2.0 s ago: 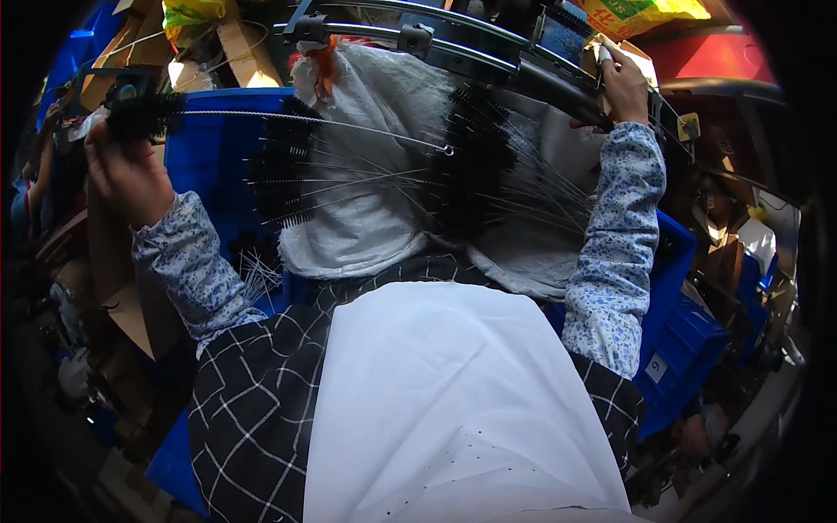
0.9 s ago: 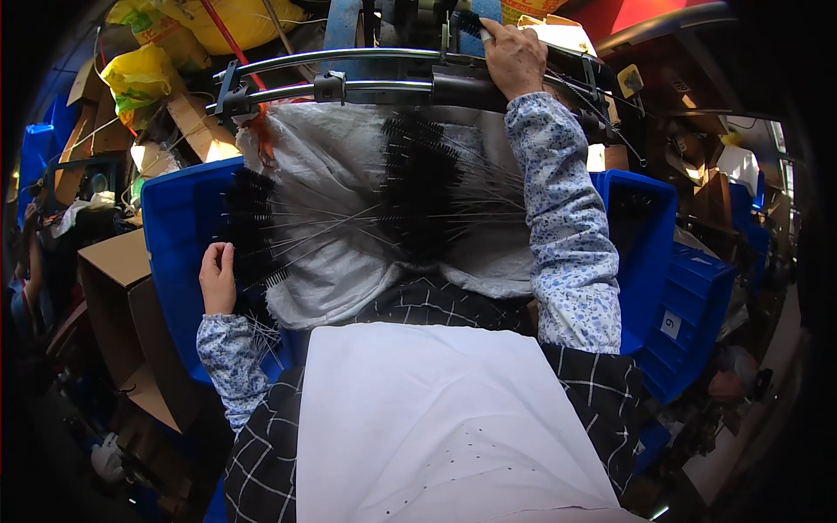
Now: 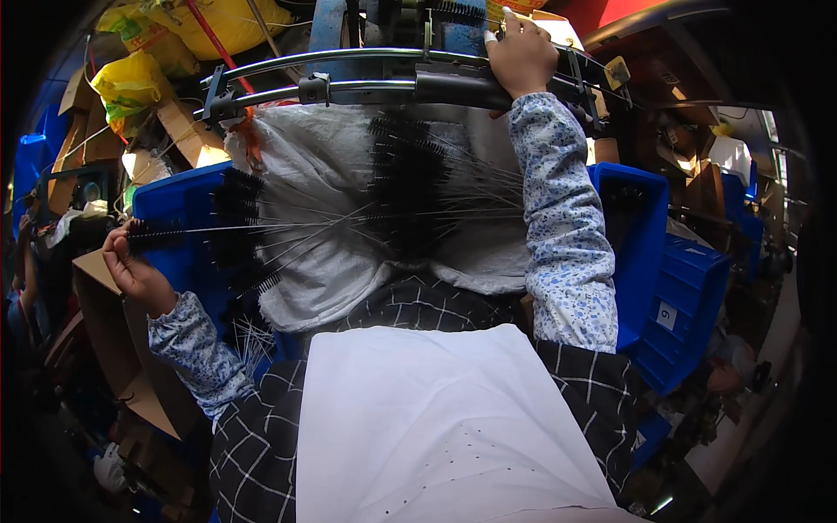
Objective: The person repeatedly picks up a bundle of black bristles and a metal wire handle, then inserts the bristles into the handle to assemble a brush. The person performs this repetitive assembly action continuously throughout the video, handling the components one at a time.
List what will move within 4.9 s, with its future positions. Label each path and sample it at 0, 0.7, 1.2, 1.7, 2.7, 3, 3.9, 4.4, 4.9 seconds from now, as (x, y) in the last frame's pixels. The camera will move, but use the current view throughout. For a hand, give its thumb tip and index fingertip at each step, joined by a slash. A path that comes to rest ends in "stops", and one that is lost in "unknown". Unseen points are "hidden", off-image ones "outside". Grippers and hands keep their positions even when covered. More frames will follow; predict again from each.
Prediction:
black bristle brush with wire handle: (476, 13) (449, 4) (420, 5) (484, 14) hidden hidden hidden hidden hidden
black bristle brush with wire handle: (178, 233) (103, 287) (124, 238) (203, 161) (459, 21) (454, 20) (450, 11) (411, 6) (480, 14)
black bristle brush with wire handle: hidden hidden hidden hidden (245, 216) (242, 211) (96, 260) (125, 238) (160, 204)
sliding metal carriage with black grip: (455, 85) (425, 79) (392, 82) (451, 84) (451, 84) (451, 84) (428, 83) (383, 85) (461, 84)
left hand: (116, 244)/(121, 229) (73, 294)/(60, 294) (94, 245)/(76, 239) (128, 173)/(134, 158) (211, 209)/(214, 215) (200, 202)/(205, 207) (55, 285)/(52, 272) (97, 242)/(71, 243) (109, 206)/(104, 193)
right hand: (490, 37)/(507, 11) (465, 36)/(477, 15) (436, 31)/(446, 11) (523, 26)/(529, 20) (469, 29)/(471, 14) (470, 26)/(460, 13) (467, 35)/(479, 16) (431, 28)/(444, 8) (520, 28)/(526, 20)

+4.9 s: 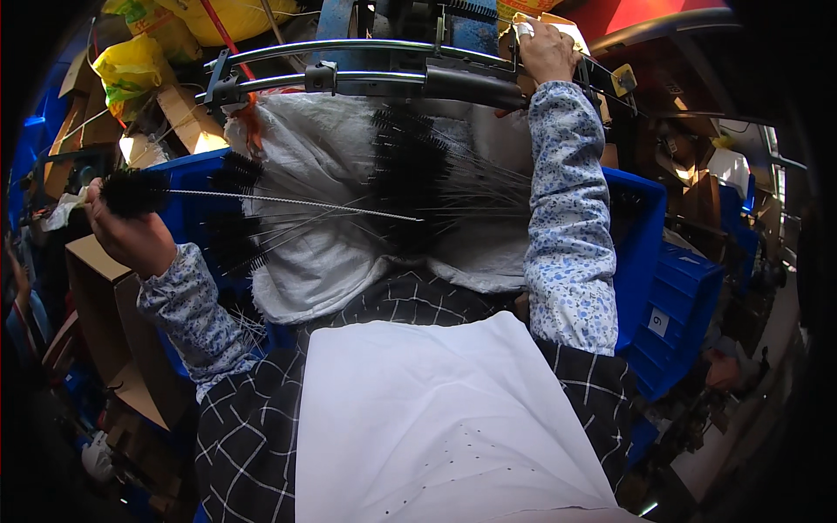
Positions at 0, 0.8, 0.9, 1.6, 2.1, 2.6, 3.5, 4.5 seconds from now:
black bristle brush with wire handle: (157, 191) (480, 30) (472, 24) (469, 18) (485, 13) (460, 6) (469, 9) hidden
black bristle brush with wire handle: hidden hidden (241, 231) (236, 234) (152, 214) (95, 259) (109, 246) (432, 56)
sliding metal carriage with black grip: (468, 84) (468, 84) (468, 84) (468, 84) (464, 81) (434, 78) (443, 80) (467, 84)
left hand: (106, 193)/(101, 180) (201, 197)/(198, 192) (197, 226)/(195, 226) (186, 243)/(193, 244) (86, 225)/(90, 209) (63, 275)/(50, 276) (76, 258)/(59, 260) (237, 197)/(248, 185)
right hand: (526, 29)/(532, 21) (483, 39)/(485, 25) (487, 31)/(490, 18) (481, 27)/(479, 13) (507, 43)/(519, 23) (478, 35)/(491, 15) (487, 36)/(498, 17) (443, 72)/(442, 57)

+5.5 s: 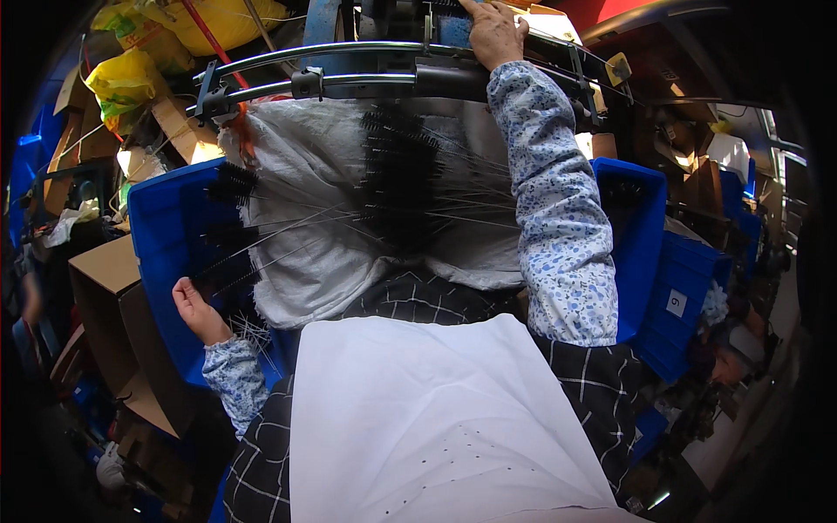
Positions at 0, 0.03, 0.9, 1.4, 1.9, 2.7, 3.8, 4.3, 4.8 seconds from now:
black bristle brush with wire handle: (455, 7) (455, 6) (433, 3) outside (487, 10) hidden hidden hidden hidden
black bristle brush with wire handle: (233, 256) (222, 257) (117, 298) (121, 286) (161, 227) (470, 25) (477, 17) (447, 5) outside
black bristle brush with wire handle: hidden hidden (271, 255) (271, 255) (271, 255) (271, 255) (273, 247) (121, 336) (153, 287)
sliding metal carriage with black grip: (454, 78) (454, 78) (411, 77) (383, 81) (465, 83) (465, 83) (460, 81) (426, 76) (381, 77)
left hand: (184, 282)/(191, 279) (176, 283)/(182, 279) (95, 316)/(79, 322) (97, 299)/(80, 308) (108, 255)/(103, 235) (209, 250)/(208, 246) (234, 263)/(236, 262) (102, 339)/(86, 347) (123, 290)/(102, 297)
right hand: (480, 16)/(467, 1) (480, 18)/(472, 1) (454, 25)/(464, 8) (426, 22)/(439, 1) (519, 22)/(528, 13) (477, 33)/(481, 18) (499, 36)/(514, 14) (465, 28)/(478, 9) (429, 17)/outside

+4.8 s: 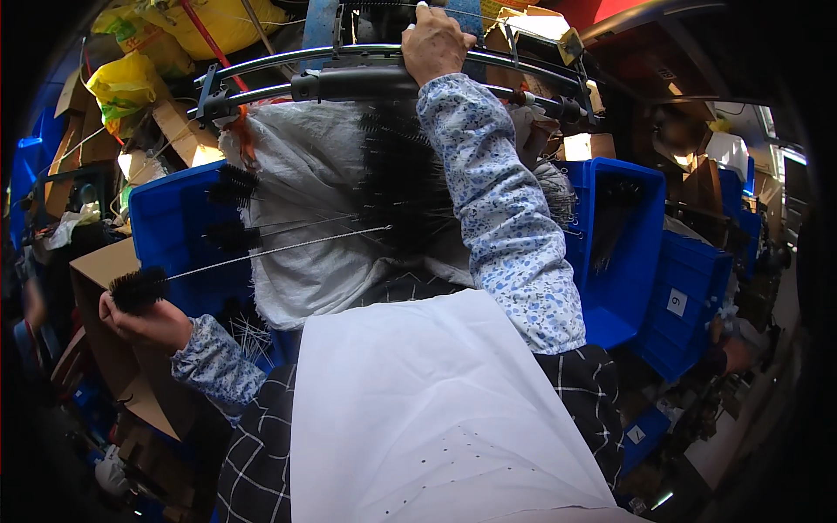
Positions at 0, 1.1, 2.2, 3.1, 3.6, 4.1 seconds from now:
black bristle brush with wire handle: (157, 282) (355, 145) (448, 15) (431, 8) (396, 4) (461, 12)
black bristle brush with wire handle: hidden hidden (201, 239) (115, 299) (137, 270) (170, 216)
sliding metal carriage with black grip: (369, 84) (446, 87) (443, 83) (410, 82) (365, 86) (442, 83)
left hand: (128, 287)/(107, 292) (279, 146)/(284, 135) (153, 251)/(160, 240) (99, 319)/(72, 316) (103, 284)/(82, 280) (109, 241)/(108, 220)
right hand: (415, 24)/(427, 6) (412, 166)/(402, 141) (459, 27)/(460, 11) (449, 34)/(461, 14) (404, 31)/(417, 9) (492, 20)/(501, 14)

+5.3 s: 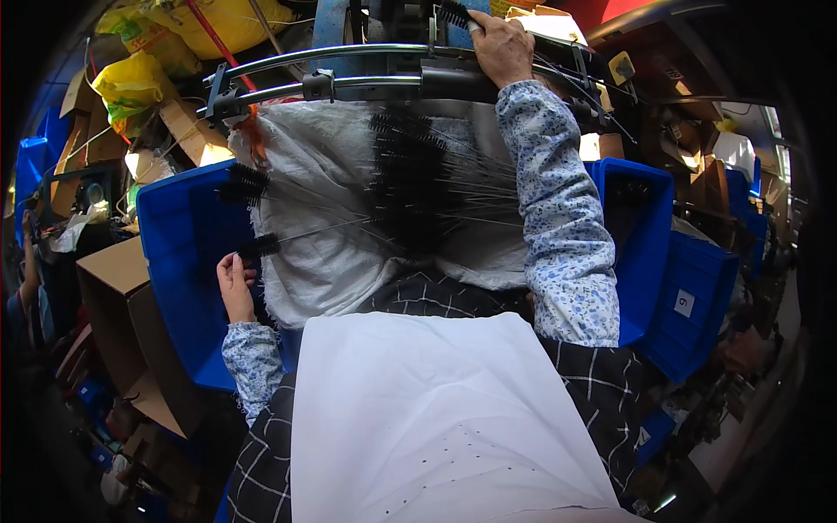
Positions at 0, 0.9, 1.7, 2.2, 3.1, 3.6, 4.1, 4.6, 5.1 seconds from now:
black bristle brush with wire handle: (463, 18) (459, 7) (428, 0) (482, 11) hidden hidden hidden hidden hidden
black bristle brush with wire handle: (269, 243) (134, 297) (163, 269) (216, 205) (474, 23) (467, 16) (480, 7) (450, 2) (418, 0)
black bristle brush with wire handle: (251, 192) (251, 192) (251, 192) (251, 194) (252, 196) (243, 204) (131, 275) (126, 284) (148, 254)
sliding metal carriage with black grip: (459, 81) (438, 79) (405, 81) (463, 80) (463, 80) (463, 80) (461, 82) (428, 79) (389, 82)
left hand: (233, 257)/(240, 256) (119, 310)/(103, 310) (138, 277)/(119, 277) (152, 215)/(157, 198) (208, 184)/(213, 186) (196, 201)/(204, 199) (87, 305)/(87, 291) (87, 314)/(82, 298) (113, 261)/(102, 258)
right hand: (476, 27)/(470, 17) (477, 31)/(488, 11) (443, 26)/(455, 7) (526, 27)/(525, 21) (489, 30)/(486, 12) (481, 24)/(476, 5) (497, 38)/(512, 16) (466, 30)/(478, 10) (438, 23)/(444, 5)

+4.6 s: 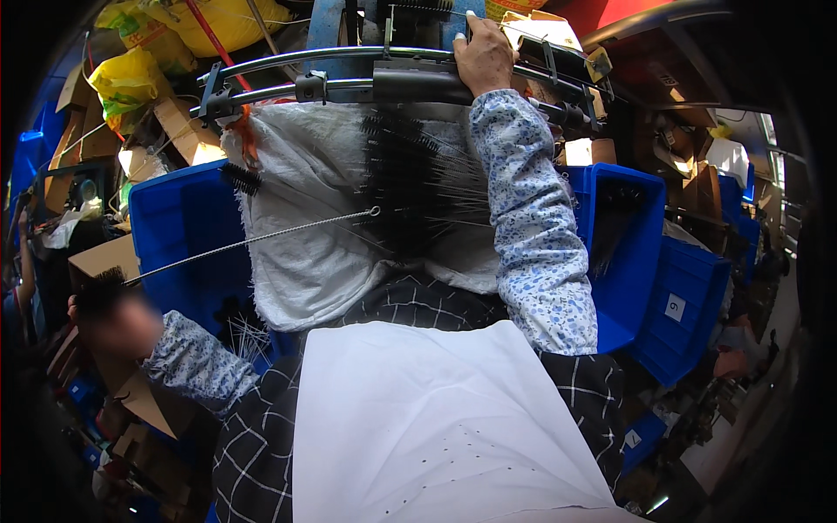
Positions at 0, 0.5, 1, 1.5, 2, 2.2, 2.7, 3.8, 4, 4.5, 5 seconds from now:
black bristle brush with wire handle: (443, 7) (411, 4) (474, 11) hidden hidden hidden hidden hidden hidden hidden hidden
black bristle brush with wire handle: (118, 284) (139, 254) (176, 196) (391, 121) (459, 23) (456, 22) (470, 14) (445, 10) (476, 15) (494, 96) hidden
black bristle brush with wire handle: (251, 183) (251, 183) (251, 183) (251, 183) (251, 184) (251, 183) (126, 243) (122, 239) (128, 229) (326, 128) (468, 27)
sliding metal carriage with black grip: (418, 84) (379, 86) (452, 85) (452, 85) (452, 85) (452, 85) (450, 85) (422, 83) (459, 84) stops
left hand: (79, 313)/(74, 297) (105, 261)/(94, 257) (119, 214)/(114, 200) (322, 115)/(331, 108) (215, 164)/(217, 168) (216, 164)/(220, 167) (105, 250)/(81, 252) (98, 239)/(78, 244) (105, 227)/(86, 228) (240, 110)/(254, 102) (452, 158)/(442, 129)
right hand: (458, 34)/(471, 15) (430, 27)/(437, 9) (510, 24)/(515, 15) (412, 145)/(403, 135) (469, 30)/(471, 20) (466, 32)/(467, 19) (487, 45)/(503, 23) (463, 33)/(474, 16) (489, 38)/(498, 23) (525, 103)/(513, 85) (481, 36)/(483, 25)

